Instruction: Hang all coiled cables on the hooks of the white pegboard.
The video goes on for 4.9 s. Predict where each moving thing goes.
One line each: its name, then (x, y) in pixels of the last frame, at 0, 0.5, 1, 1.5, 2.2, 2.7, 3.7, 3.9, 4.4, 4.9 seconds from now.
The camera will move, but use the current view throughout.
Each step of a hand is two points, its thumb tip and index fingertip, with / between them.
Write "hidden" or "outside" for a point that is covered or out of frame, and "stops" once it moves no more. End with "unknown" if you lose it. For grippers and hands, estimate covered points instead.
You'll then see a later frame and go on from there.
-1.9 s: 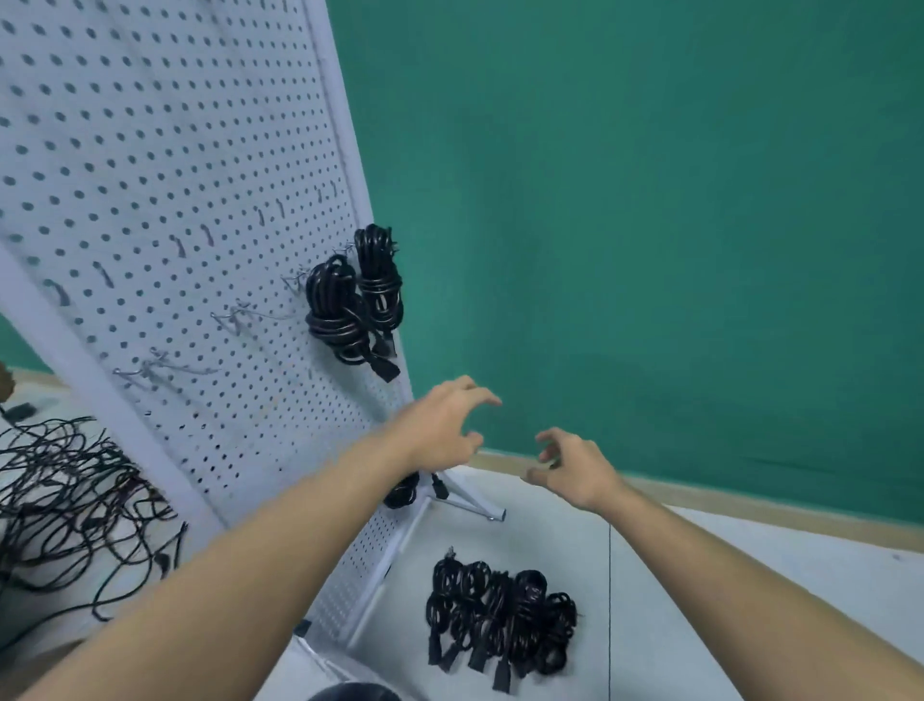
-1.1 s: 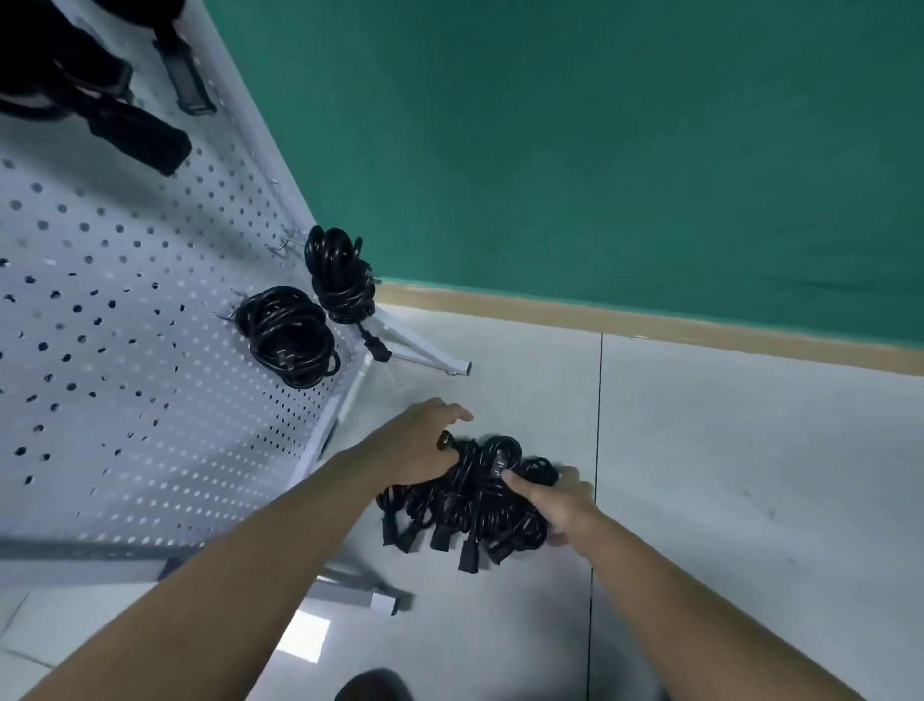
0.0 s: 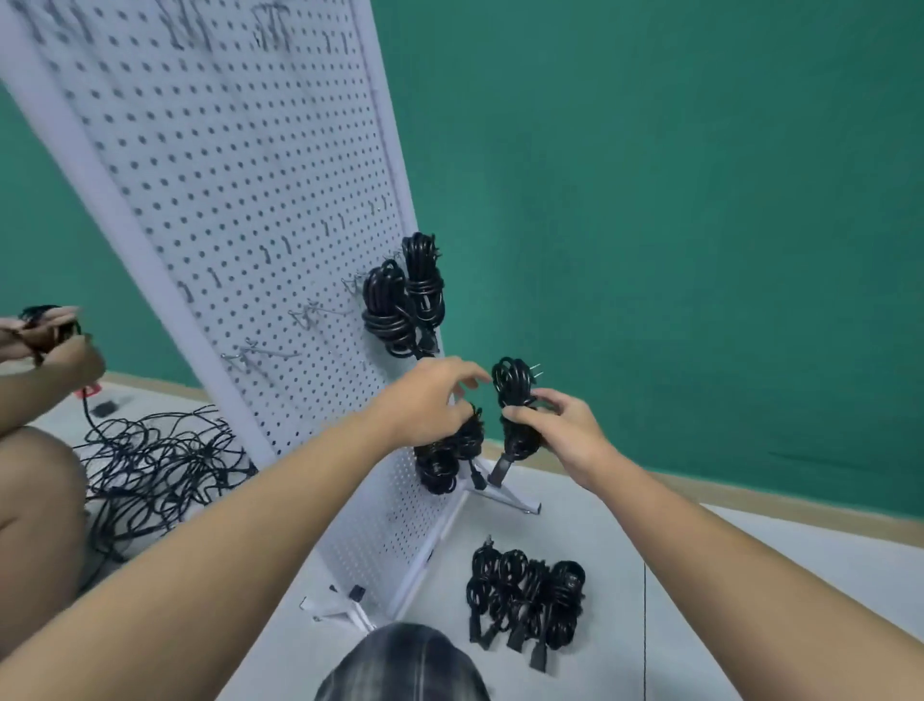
small coiled black power cable: (515, 409) (396, 317) (355, 324) (343, 340) stops
thick coiled black power cable: (560, 604) (560, 604) (560, 604) (560, 604) (560, 604) (559, 599) (430, 379) (365, 369) (314, 370) (296, 382)
left hand: (466, 400)/(490, 377) (314, 283)/(340, 257) (290, 326)/(311, 295) (296, 315)/(312, 267) (498, 510)/(509, 479) (493, 554)/(504, 531) (344, 356)/(372, 336) (248, 370)/(270, 316) (231, 379)/(268, 334) (227, 373)/(254, 305)
right hand: (501, 419)/(515, 403) (385, 306)/(405, 283) (336, 349)/(366, 304) (326, 373)/(361, 324) (543, 542)/(565, 522) (541, 605)/(569, 602) (420, 422)/(433, 367) (367, 417)/(376, 353) (304, 420)/(307, 357) (292, 431)/(312, 350)

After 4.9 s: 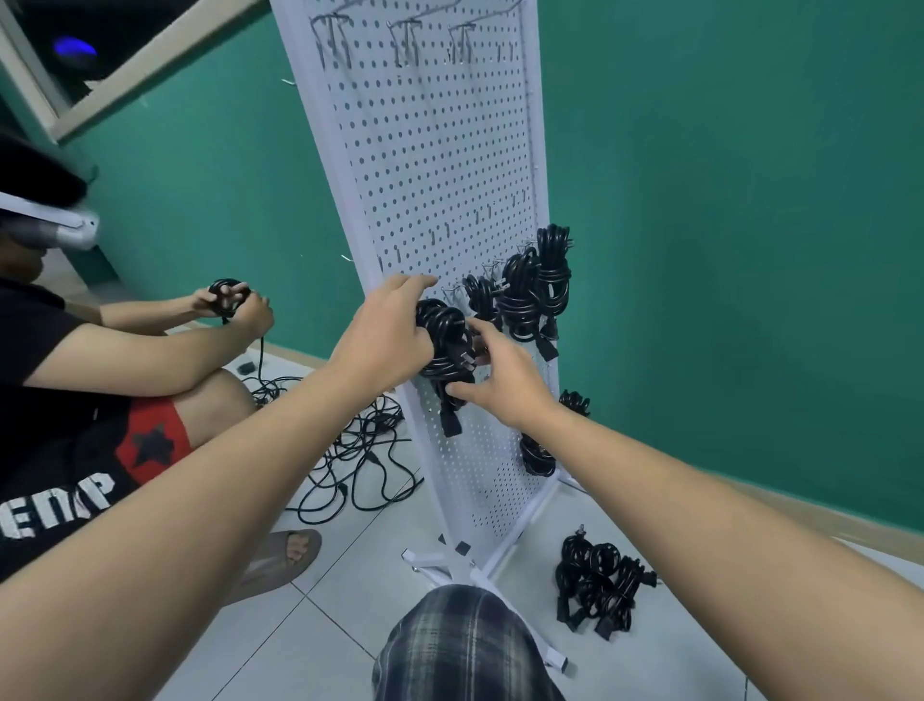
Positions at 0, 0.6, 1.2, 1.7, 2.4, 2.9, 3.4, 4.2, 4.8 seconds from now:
slim coiled black power cable: (624, 593) (624, 593) (624, 586) (644, 555) (676, 234) (592, 60) (536, 24) (513, 81) (513, 81)
left hand: (410, 332)/(431, 279) (587, 441)/(607, 415) (591, 543)/(603, 525) (599, 515)/(614, 495) (631, 222)/(650, 196) outside (513, 35)/(486, 37) (599, 101)/(594, 44) (604, 492)/(604, 463)
right hand: (448, 388)/(466, 322) (610, 485)/(624, 461) (618, 577)/(649, 574) (630, 538)/(655, 553) (647, 222)/(674, 223) (567, 45)/(601, 44) (506, 30)/(547, 12) (560, 159)/(587, 142) (619, 508)/(639, 499)

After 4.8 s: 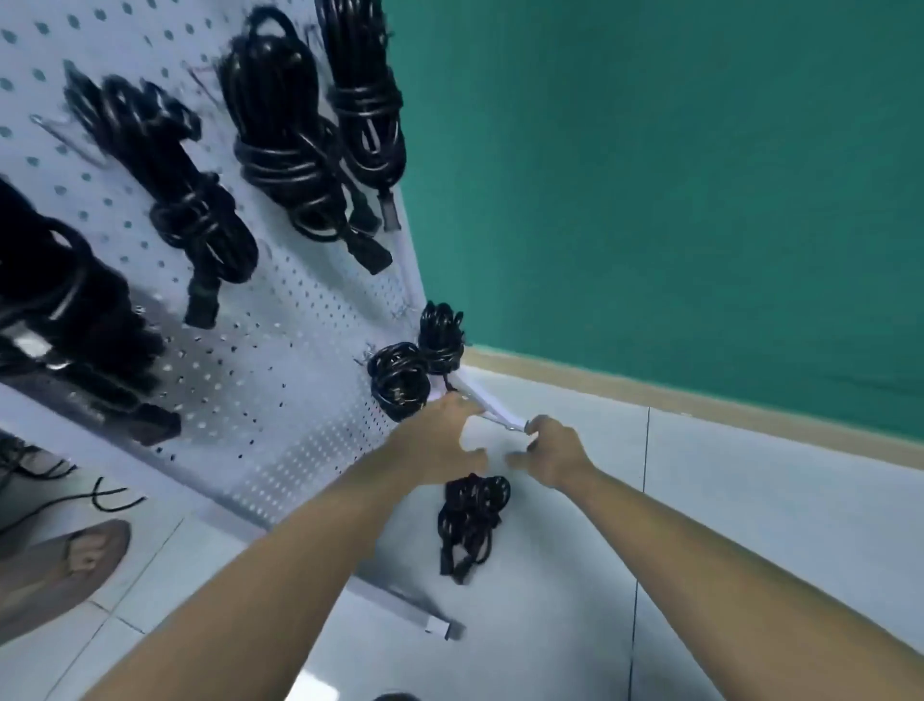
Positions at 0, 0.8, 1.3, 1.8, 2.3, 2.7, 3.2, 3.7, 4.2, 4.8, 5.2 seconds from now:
coiled black power cable: (488, 513) (522, 450) outside hidden hidden hidden outside stops
loosely coiled black power cable: (455, 520) (455, 520) (455, 520) (455, 520) (455, 520) (455, 520) (455, 520) (455, 520) (459, 507) (469, 475) (566, 355)
right hand: (504, 456)/(528, 437) (506, 453)/(532, 433) outside unknown

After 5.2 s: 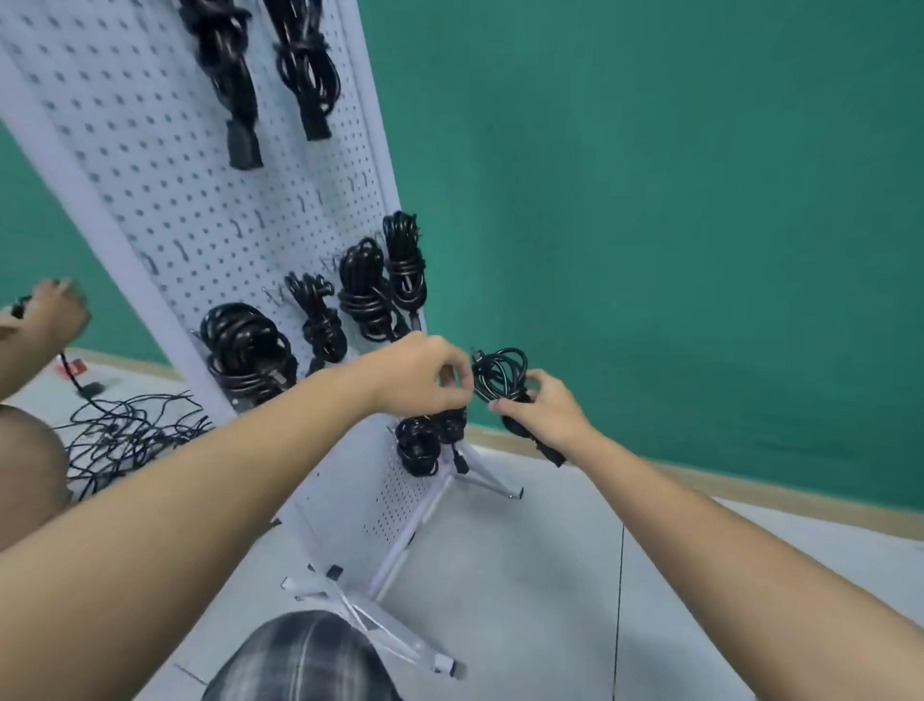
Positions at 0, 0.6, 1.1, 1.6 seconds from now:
loosely coiled black power cable: (508, 392) outside outside outside
left hand: (467, 394)/(469, 397) outside outside outside
right hand: (487, 403)/(508, 384) (237, 4)/(292, 7) outside outside

